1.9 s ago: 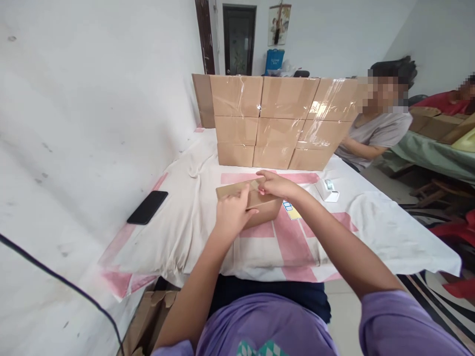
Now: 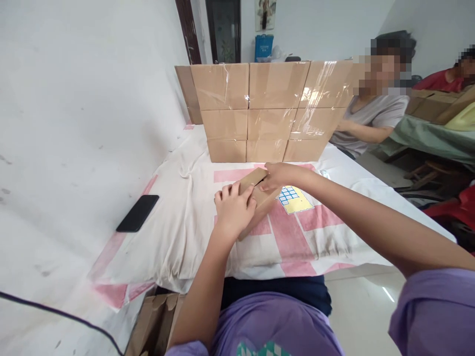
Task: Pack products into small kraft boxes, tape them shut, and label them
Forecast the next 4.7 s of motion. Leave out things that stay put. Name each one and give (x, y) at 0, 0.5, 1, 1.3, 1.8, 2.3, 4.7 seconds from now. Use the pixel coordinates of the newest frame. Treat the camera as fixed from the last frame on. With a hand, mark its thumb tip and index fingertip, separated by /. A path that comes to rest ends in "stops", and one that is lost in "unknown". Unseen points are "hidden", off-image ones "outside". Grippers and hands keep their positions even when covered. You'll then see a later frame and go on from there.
small kraft box: (251, 201) (252, 205) (238, 197) (237, 185) stops
yellow sheet of blue-edged labels: (293, 199) (293, 199) (293, 199) (293, 199) (291, 197) (290, 191) (291, 210)
left hand: (251, 197)/(253, 186) (249, 213)/(254, 194) (255, 203)/(255, 184) (258, 197)/(256, 179) (254, 198)/(258, 174) (250, 195)/(256, 170) unknown
right hand: (263, 191)/(265, 177) (291, 181)/(287, 178) (297, 176)/(299, 176) (284, 188)/(296, 178) (295, 180)/(294, 185) (300, 171)/(293, 179) unknown

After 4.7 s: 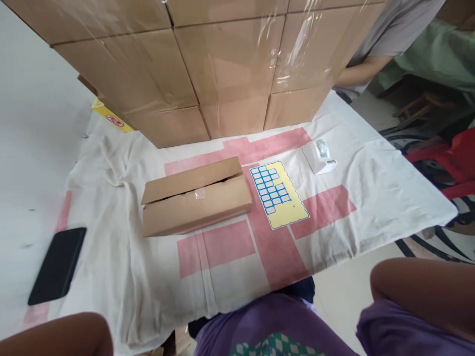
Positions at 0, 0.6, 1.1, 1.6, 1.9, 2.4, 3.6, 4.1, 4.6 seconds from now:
yellow sheet of blue-edged labels: (278, 195) (278, 195) (278, 195) (278, 197) (281, 212) (286, 229) (293, 196) stops
small blue-edged label sticker: hidden hidden hidden hidden hidden (281, 185) (288, 185) (255, 193) (236, 185)

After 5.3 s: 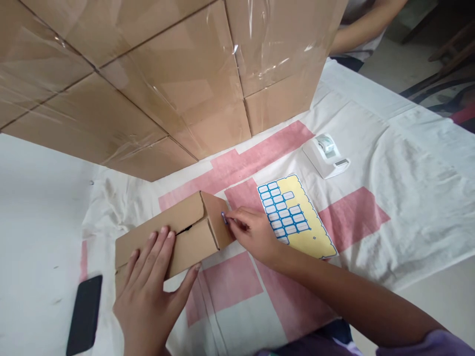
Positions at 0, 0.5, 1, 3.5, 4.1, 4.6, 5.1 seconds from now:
small kraft box: (174, 240) (176, 239) (170, 240) (340, 73) stops
small blue-edged label sticker: (225, 219) (225, 217) (222, 218) hidden hidden hidden (354, 89)
small kraft box: hidden hidden hidden (94, 129) (6, 196) (98, 322) (154, 285)
yellow product carton: hidden hidden hidden (97, 156) (27, 237) (171, 346) hidden
left hand: (192, 259)/(172, 232) (192, 259)/(173, 231) (188, 259)/(170, 232) (100, 160)/(99, 155) (78, 243)/(63, 235) (196, 325)/(190, 323) unknown
right hand: (231, 219)/(221, 219) (237, 230)/(220, 225) (227, 260)/(219, 210) (63, 149)/(68, 135) (33, 206)/(27, 211) (188, 299)/(192, 318) (229, 300)/(234, 299)

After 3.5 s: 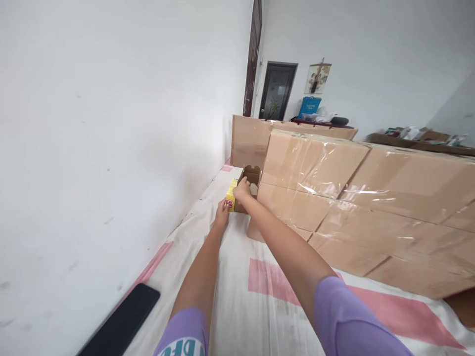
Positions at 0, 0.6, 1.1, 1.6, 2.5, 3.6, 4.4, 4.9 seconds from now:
small kraft box: (249, 186) (216, 203) outside outside outside outside outside outside
yellow product carton: (231, 196) (199, 233) outside hidden outside outside outside outside
left hand: (231, 199)/(230, 195) (202, 259)/(201, 243) outside unknown
right hand: (231, 186)/(236, 181) (226, 221)/(225, 222) outside outside outside outside outside outside

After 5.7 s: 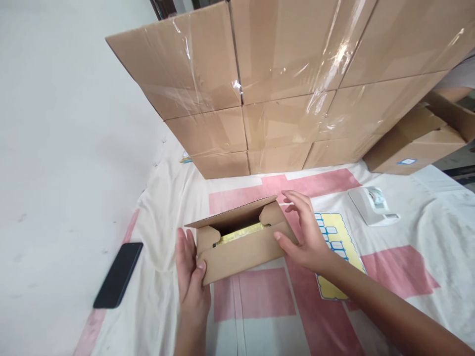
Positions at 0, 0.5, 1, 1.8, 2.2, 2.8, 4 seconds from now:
strip of clear tape: hidden hidden hidden hidden hidden (400, 218) (408, 237)
left hand: (201, 259)/(176, 239) (201, 257)/(216, 240) (261, 257)/(253, 227) (326, 264)/(331, 228) (388, 228)/(370, 181) (386, 227)/(367, 184) (389, 229)/(375, 185)
right hand: (278, 232)/(281, 200) (282, 236)/(274, 221) (279, 236)/(271, 223) (395, 208)/(393, 201) (384, 213)/(393, 202) (400, 219)/(412, 211) (415, 244)/(431, 242)

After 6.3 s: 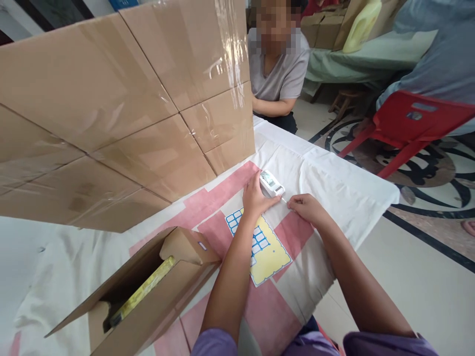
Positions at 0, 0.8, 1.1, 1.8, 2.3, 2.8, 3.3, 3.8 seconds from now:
small kraft box: (148, 295) (148, 295) (148, 295) (161, 280) (169, 275) (175, 274) (181, 273) (191, 270)
strip of clear tape: (286, 202) (249, 235) (264, 225) (159, 305) (137, 290) (154, 278) (151, 273) (160, 264)
left hand: (279, 197)/(263, 170) (215, 187)/(218, 172) (271, 282)/(270, 257) (112, 315)/(46, 307) (125, 318)/(131, 290) (121, 306)/(125, 285) (100, 332)/(121, 298) (118, 338)/(131, 311)
right hand: (286, 204)/(290, 209) (250, 231)/(255, 239) (265, 223)/(266, 226) (157, 309)/(175, 321) (133, 295)/(143, 301) (141, 284)/(139, 253) (146, 273)/(139, 250) (155, 266)/(151, 251)

